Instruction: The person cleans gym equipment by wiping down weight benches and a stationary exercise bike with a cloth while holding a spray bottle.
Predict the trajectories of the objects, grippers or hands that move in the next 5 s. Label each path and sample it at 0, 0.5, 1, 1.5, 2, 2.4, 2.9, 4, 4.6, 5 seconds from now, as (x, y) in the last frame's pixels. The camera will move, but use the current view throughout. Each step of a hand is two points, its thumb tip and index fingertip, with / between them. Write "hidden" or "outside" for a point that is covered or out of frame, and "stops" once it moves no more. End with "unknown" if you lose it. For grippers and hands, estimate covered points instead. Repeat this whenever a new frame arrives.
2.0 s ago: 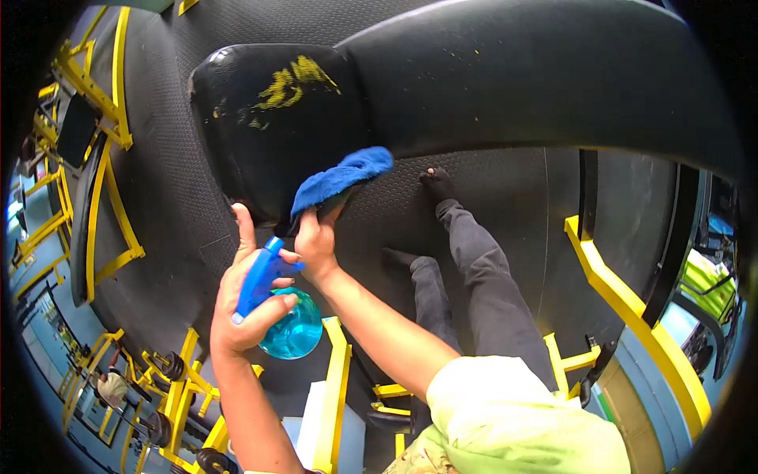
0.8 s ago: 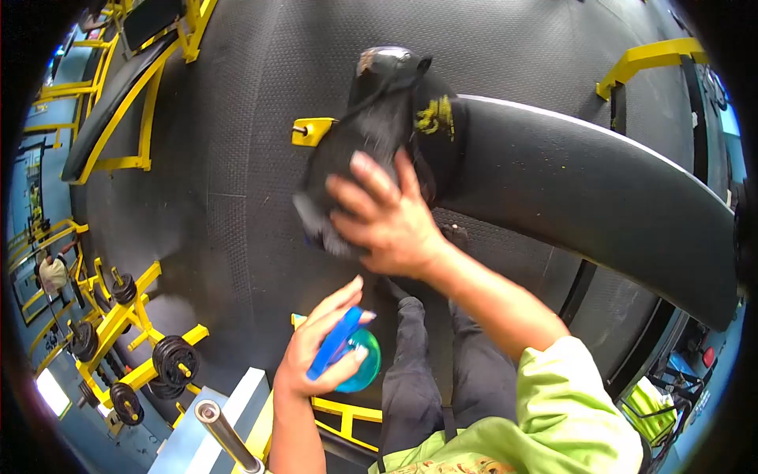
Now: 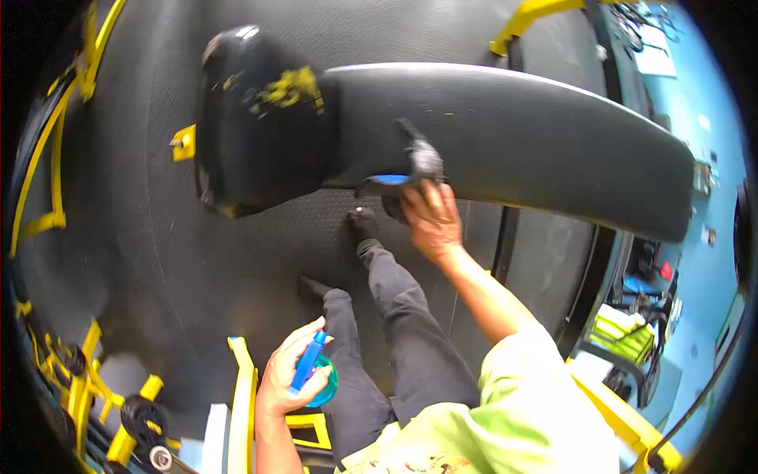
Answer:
blue spray bottle: (314, 372) (376, 349) (585, 275) (663, 287) (670, 281) (656, 271) (638, 253) (490, 194) (380, 171) (337, 183)
blue and grey cleaning cloth: (410, 173) (462, 206) (601, 219) (669, 236) (691, 228) (680, 165) (679, 130) (617, 118) (528, 79) (382, 59)
left hand: (328, 373)/(324, 334) (380, 351)/(390, 300) (583, 283)/(582, 256) (658, 298)/(662, 279) (668, 295)/(667, 270) (655, 284)/(657, 257) (640, 264)/(646, 233) (501, 192)/(490, 159) (387, 167)/(380, 136) (344, 187)/(339, 159)
right hand: (412, 216)/(406, 197) (443, 187)/(453, 189) (597, 218)/(608, 230) (683, 240)/(682, 243) (704, 230)/(698, 225) (691, 146)/(687, 142) (668, 128)/(667, 128) (609, 95)/(605, 97) (518, 66)/(521, 71) (383, 66)/(383, 63)

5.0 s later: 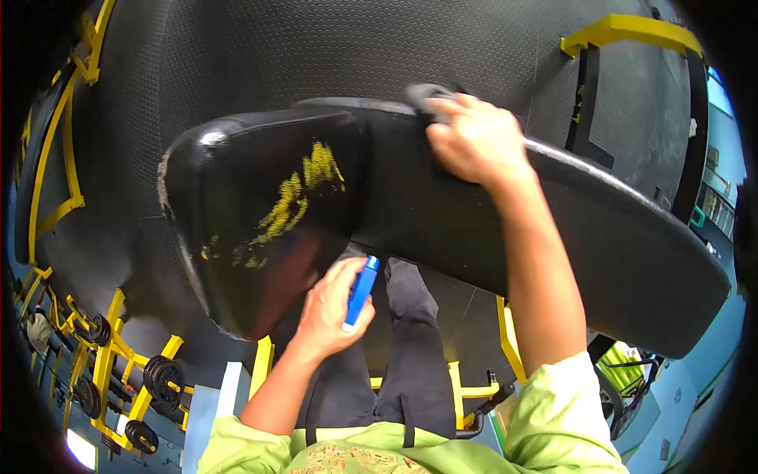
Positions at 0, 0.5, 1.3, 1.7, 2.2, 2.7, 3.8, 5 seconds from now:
blue spray bottle: (360, 297) (356, 317) (364, 323) (365, 342) (397, 357) (424, 370) (491, 368) (557, 382)
blue and grey cleaning cloth: (435, 109) (293, 112) (393, 144) (391, 192) (410, 225) (480, 248) (696, 249) (689, 332)
left hand: (368, 300)/(365, 264) (366, 321)/(361, 286) (375, 328)/(366, 290) (376, 337)/(369, 302) (406, 353)/(400, 319) (433, 366)/(431, 334) (494, 365)/(509, 335) (557, 381)/(576, 357)
right hand: (436, 128)/(436, 109) (282, 116)/(287, 120) (370, 213)/(373, 183) (380, 253)/(377, 217) (416, 279)/(409, 253) (478, 309)/(473, 280) (664, 249)/(689, 234) (677, 331)/(690, 321)

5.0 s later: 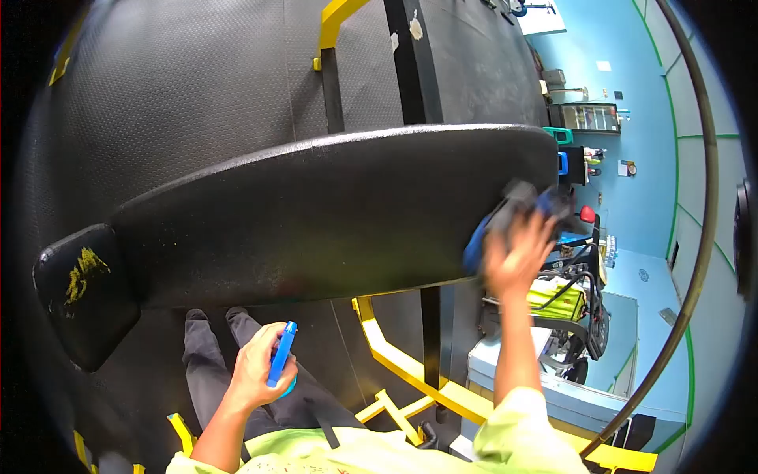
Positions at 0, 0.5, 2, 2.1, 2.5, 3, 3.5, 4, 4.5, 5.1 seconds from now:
blue spray bottle: (283, 361) (298, 360) (230, 405) (223, 414) (208, 465) (202, 440) (188, 428) stops
blue and grey cleaning cloth: (512, 220) (524, 152) (478, 284) (330, 354) (211, 414) (165, 293) (160, 304) (111, 259) (103, 277) (181, 295)
left hand: (291, 361)/(288, 329) (306, 363)/(306, 332) (235, 400)/(219, 377) (227, 410)/(212, 388) (208, 460)/(184, 441) (203, 436)/(188, 420) (189, 424)/(177, 409) stops
right hand: (483, 232)/(507, 209) (516, 150)/(533, 136) (467, 287)/(462, 285) (340, 355)/(340, 346) (215, 418)/(200, 402) (185, 311)/(170, 300) (181, 320)/(158, 313) (99, 250)/(105, 240) (107, 282)/(103, 263) (199, 317)/(196, 306)

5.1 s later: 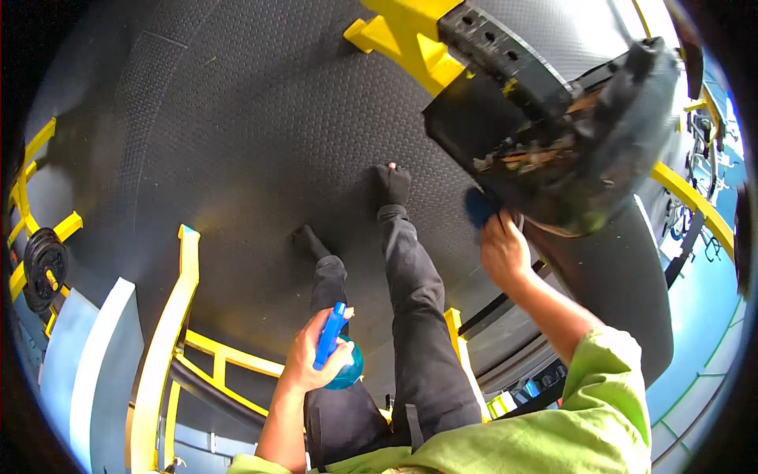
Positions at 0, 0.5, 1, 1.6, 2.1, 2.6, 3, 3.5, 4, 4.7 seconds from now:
blue spray bottle: (336, 351) (344, 370) (373, 355) (394, 305) (366, 355) (362, 439) (366, 401) (310, 348) (310, 260) (329, 146)
blue and grey cleaning cloth: (487, 207) (544, 225) (637, 148) (474, 16) (533, 23) hidden (462, 55) (475, 69) (438, 76) outside
left hand: (348, 349)/(345, 315) (359, 365)/(351, 328) (389, 350)/(380, 312) (409, 297)/(400, 268) (380, 346)/(370, 313) (384, 435)/(366, 398) (382, 392)/(363, 351) (319, 337)/(299, 278) (313, 240)/(294, 192) (358, 135)/(308, 86)
right hand: (487, 248)/(491, 235) (556, 193)/(561, 165) (645, 148)/(638, 128) (496, 70)/(472, 61) (618, 143)/(612, 138) unknown

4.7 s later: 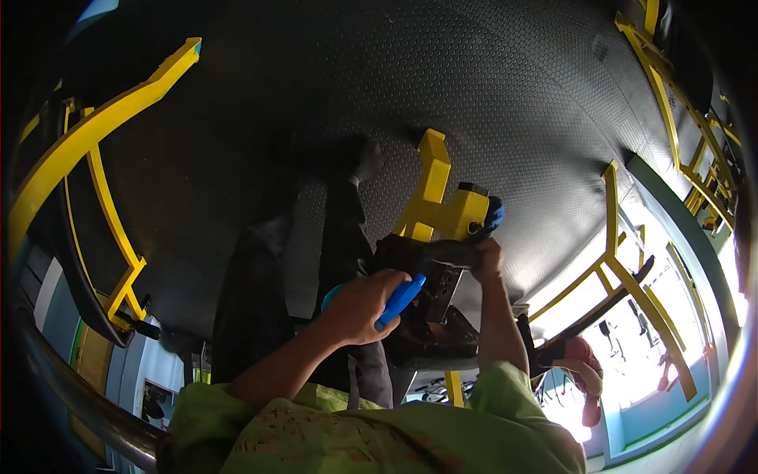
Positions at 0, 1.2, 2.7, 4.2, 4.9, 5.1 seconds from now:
blue spray bottle: (388, 305) (327, 282) (318, 271) (258, 417) (162, 425) (156, 432)
blue and grey cleaning cloth: (474, 237) (451, 206) (452, 176) (351, 294) (131, 375) (119, 391)
left hand: (397, 315)/(408, 280) (336, 291)/(339, 253) (329, 278)/(331, 243) (280, 429)/(255, 393) (157, 430)/(139, 414) (147, 434)/(135, 421)
right hand: (480, 240)/(472, 233) (419, 226)/(417, 209) (430, 172)/(445, 172) (348, 317)/(358, 283) (134, 383)/(128, 372) (116, 395)/(112, 389)

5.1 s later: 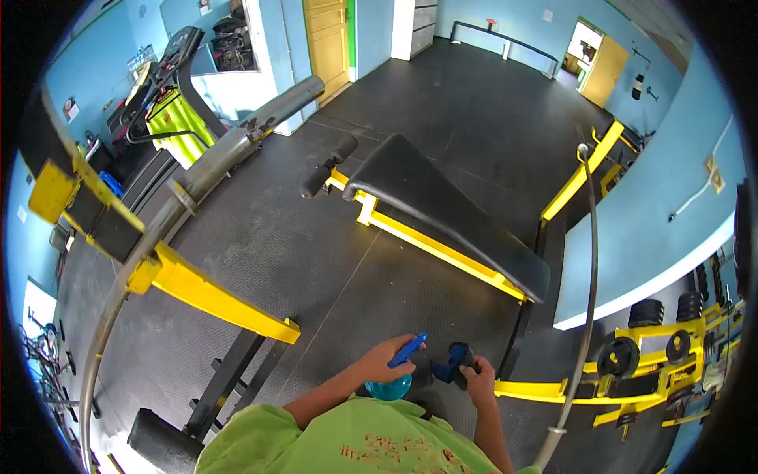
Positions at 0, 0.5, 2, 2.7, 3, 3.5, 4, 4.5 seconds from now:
blue spray bottle: (394, 369) (389, 251) (263, 173) (208, 184) (152, 213) (86, 251) (70, 330) (63, 380)
blue and grey cleaning cloth: (454, 364) (456, 261) (240, 174) (189, 186) (149, 204) (99, 244) (70, 319) (68, 352)
left hand: (415, 368)/(422, 345) (401, 247)/(397, 230) (261, 169)/(246, 173) (208, 175)/(199, 182) (153, 204)/(145, 205) (86, 244)/(83, 245) (67, 323)/(66, 328) (62, 375)/(60, 377)
right hand: (462, 369)/(465, 365) (458, 266)/(463, 261) (234, 173)/(230, 179) (198, 180)/(183, 190) (153, 201)/(153, 200) (85, 254)/(88, 263) (71, 326)/(75, 334) (72, 366)/(74, 366)

